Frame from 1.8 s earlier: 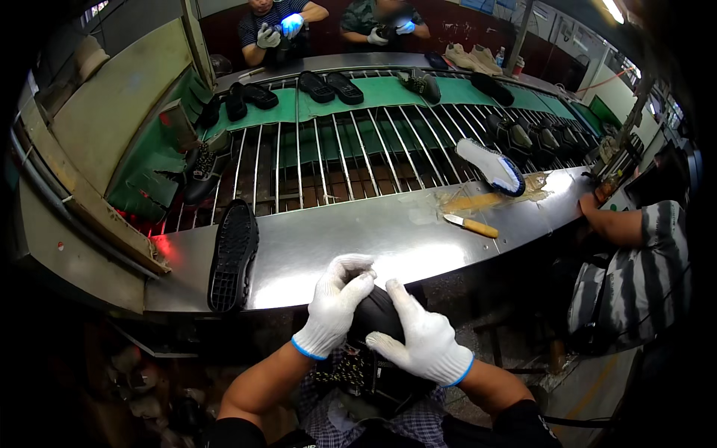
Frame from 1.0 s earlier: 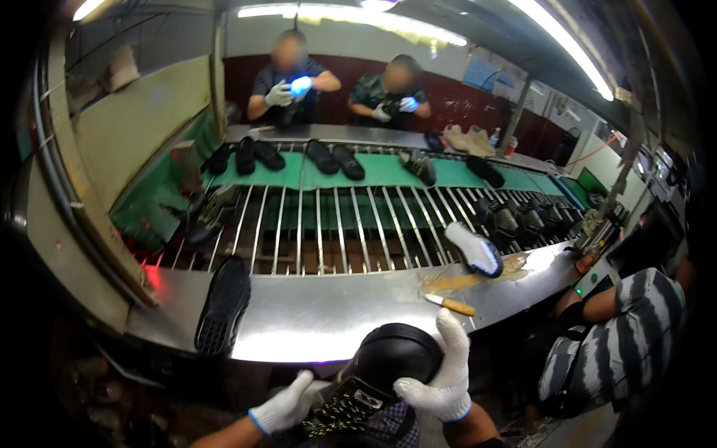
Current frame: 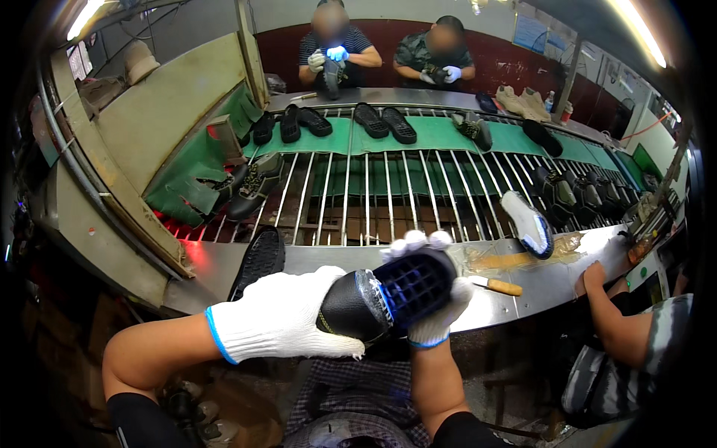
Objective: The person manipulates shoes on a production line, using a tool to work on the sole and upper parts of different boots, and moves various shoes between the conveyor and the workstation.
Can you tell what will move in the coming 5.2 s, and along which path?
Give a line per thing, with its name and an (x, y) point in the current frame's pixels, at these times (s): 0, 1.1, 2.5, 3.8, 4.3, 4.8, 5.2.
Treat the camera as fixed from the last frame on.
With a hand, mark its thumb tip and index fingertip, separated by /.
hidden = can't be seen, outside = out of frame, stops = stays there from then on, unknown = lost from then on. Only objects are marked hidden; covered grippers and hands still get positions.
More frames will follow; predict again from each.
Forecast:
black work boot with yellow laces: (375, 308) (377, 257) (354, 332) (373, 318) (357, 195) stops
black boot upper on a last: (528, 224) (528, 224) (528, 224) (528, 224) (516, 219) (458, 251) (393, 321)
left hand: (358, 355)/(336, 282) (379, 253)/(363, 209) (369, 396)/(370, 364) (363, 379)/(379, 365) (347, 311)/(346, 281) (371, 301)/(341, 233) (331, 345)/(362, 352)
right hand: (468, 288)/(436, 245) (400, 230)/(407, 187) (412, 357)/(408, 333) (388, 336)/(392, 315) (494, 238)/(527, 232) (513, 294)/(494, 269) (446, 303)/(425, 286)

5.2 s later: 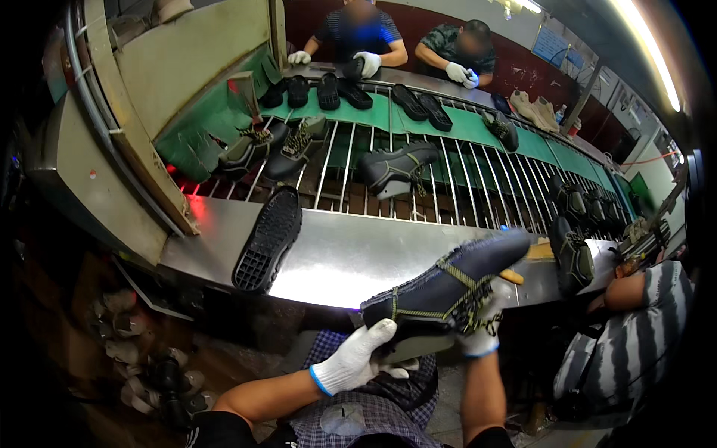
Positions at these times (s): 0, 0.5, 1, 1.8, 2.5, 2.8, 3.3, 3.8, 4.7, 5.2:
black boot upper on a last: (445, 297) (431, 335) (425, 322) (409, 374) (404, 380) (410, 376) (417, 351) (412, 380) (397, 377) (360, 344)
black rubber sole: (268, 240) (270, 242) (319, 266) (402, 325) (393, 335) (386, 344) (399, 344) (414, 344) (407, 345) (374, 319)
left hand: (387, 320)/(410, 328) (301, 200)/(288, 176) (324, 220)/(341, 211) (430, 301)/(444, 311) (433, 310)/(449, 314) (436, 316)/(447, 326) (430, 345)/(448, 276) (360, 388)/(381, 347) (383, 371)/(402, 325) (367, 337)/(351, 254)
right hand: (491, 282)/(466, 266) (433, 345)/(412, 342) (437, 325)/(399, 326) (437, 377)/(400, 373) (432, 380)/(395, 381) (431, 383)/(392, 379) (427, 370)/(398, 365) (440, 342)/(439, 303) (423, 360)/(419, 319) (404, 310)/(380, 301)

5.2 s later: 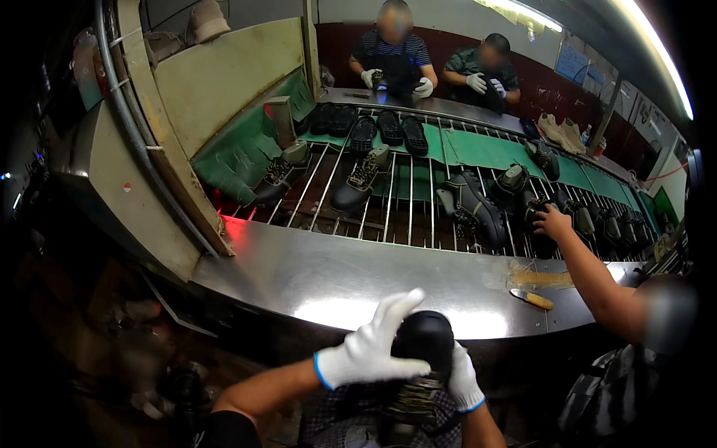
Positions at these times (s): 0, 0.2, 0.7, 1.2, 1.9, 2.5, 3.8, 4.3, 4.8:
black boot upper on a last: (417, 375) (396, 376) (397, 385) (398, 386) (390, 382) (390, 381) (374, 295) (374, 299) (404, 288)
black rubber sole: (426, 350) (415, 340) (424, 349) (427, 355) (420, 355) hidden (436, 277) stops
left hand: (426, 368)/(414, 292) (398, 357)/(410, 319) (404, 365)/(417, 328) (409, 350)/(422, 322) (401, 310)/(407, 312) (392, 303)/(408, 297) (362, 328)/(356, 258) (369, 337)/(354, 268) (414, 327)/(376, 281)
right hand: (458, 341)/(431, 332) (400, 392)/(440, 344) (428, 346)/(432, 331) (423, 389)/(447, 359) (397, 423)/(424, 383) (395, 364)/(410, 327) (488, 260)/(462, 237) (495, 272)/(466, 246) (444, 282)/(439, 253)

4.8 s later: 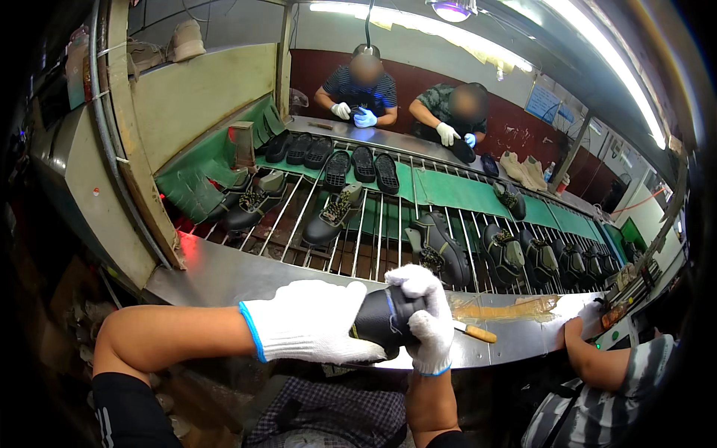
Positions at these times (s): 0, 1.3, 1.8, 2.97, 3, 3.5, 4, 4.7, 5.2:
black boot upper on a last: (372, 321) (344, 299) (310, 330) (300, 317) (300, 317) (307, 311) (333, 302) (310, 316) (309, 318)
black rubber sole: (406, 314) (372, 265) (312, 304) (314, 290) (315, 290) (309, 291) (364, 276) (316, 292) (319, 295)
knife with yellow wooden handle: (474, 330) (474, 330) (484, 322) (316, 313) (323, 315) (369, 310) (392, 340) (311, 317) (288, 313)
left hand: (382, 357)/(344, 313) (344, 310)/(316, 271) (269, 341)/(248, 335) (277, 341)/(264, 292) (277, 342)/(264, 291) (341, 318)/(339, 279) (352, 310)/(354, 267) (295, 318)/(301, 282) (288, 320)/(297, 285)
right hand: (411, 318)/(407, 290) (355, 275)/(369, 236) (485, 328)/(491, 322) (310, 333)/(322, 343) (325, 330)/(334, 343) (365, 320)/(359, 330) (387, 334)/(385, 332) (329, 341)/(335, 316) (305, 347)/(310, 319)

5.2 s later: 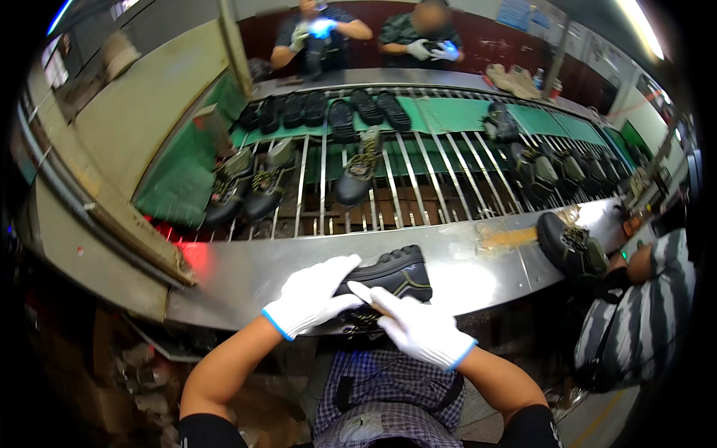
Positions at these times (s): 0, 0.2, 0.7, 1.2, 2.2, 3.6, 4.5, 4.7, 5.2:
black boot upper on a last: (379, 291) (364, 285) (346, 294) (338, 290) (338, 294) (375, 262) (351, 274) (378, 267) (371, 288)
black rubber sole: (381, 263) (370, 259) (322, 274) (312, 275) (308, 275) (361, 238) (359, 243) (353, 248) (359, 261)
knife with yellow wooden handle: (372, 300) (412, 290) (402, 295) (400, 298) (406, 305) (317, 318) (478, 265) stops
left hand: (357, 301)/(353, 259) (359, 300)/(353, 247) (396, 291)/(393, 240) (389, 294)/(390, 243) (384, 294)/(387, 242) (337, 298)/(305, 258) (307, 313)/(287, 275) (309, 292)/(304, 269) (314, 263)/(300, 265)
right hand: (385, 324)/(379, 292) (416, 310)/(415, 285) (395, 311)/(396, 288) (390, 315)/(390, 296) (403, 323)/(397, 297) (335, 337)/(324, 319) (326, 308)/(306, 256) (373, 232)/(379, 212) (377, 272)/(394, 264)

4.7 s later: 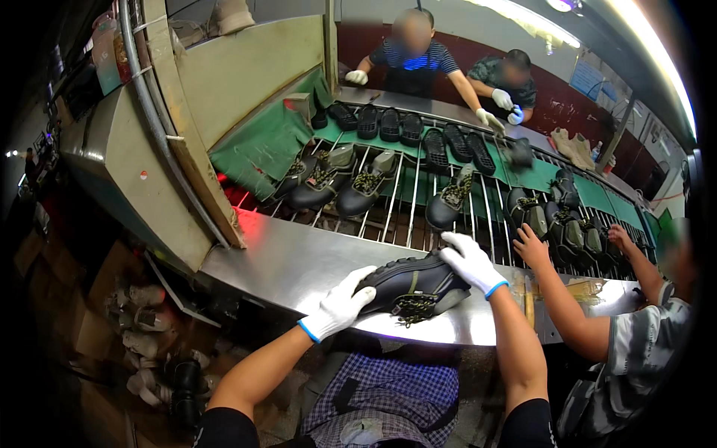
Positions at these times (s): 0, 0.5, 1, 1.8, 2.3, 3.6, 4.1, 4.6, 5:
black boot upper on a last: (412, 290) (400, 308) (368, 372) (503, 309) (570, 236) stops
black rubber sole: (403, 265) (404, 278) (401, 356) (532, 299) (554, 220) stops
left hand: (371, 291)/(370, 270) (382, 267)/(366, 266) (398, 292)/(391, 298) (323, 283)/(321, 273) (314, 277)/(311, 270) (352, 235)/(351, 231) (368, 239)/(367, 234) (323, 192)/(323, 178) (338, 146)/(334, 134)
right hand: (441, 252)/(448, 237) (434, 288)/(446, 285) (400, 391)/(399, 382) (542, 299)/(524, 288) (535, 264)/(536, 254) (410, 265)/(412, 266) (435, 200)/(439, 193) (394, 154)/(393, 133) (385, 153)/(383, 141)

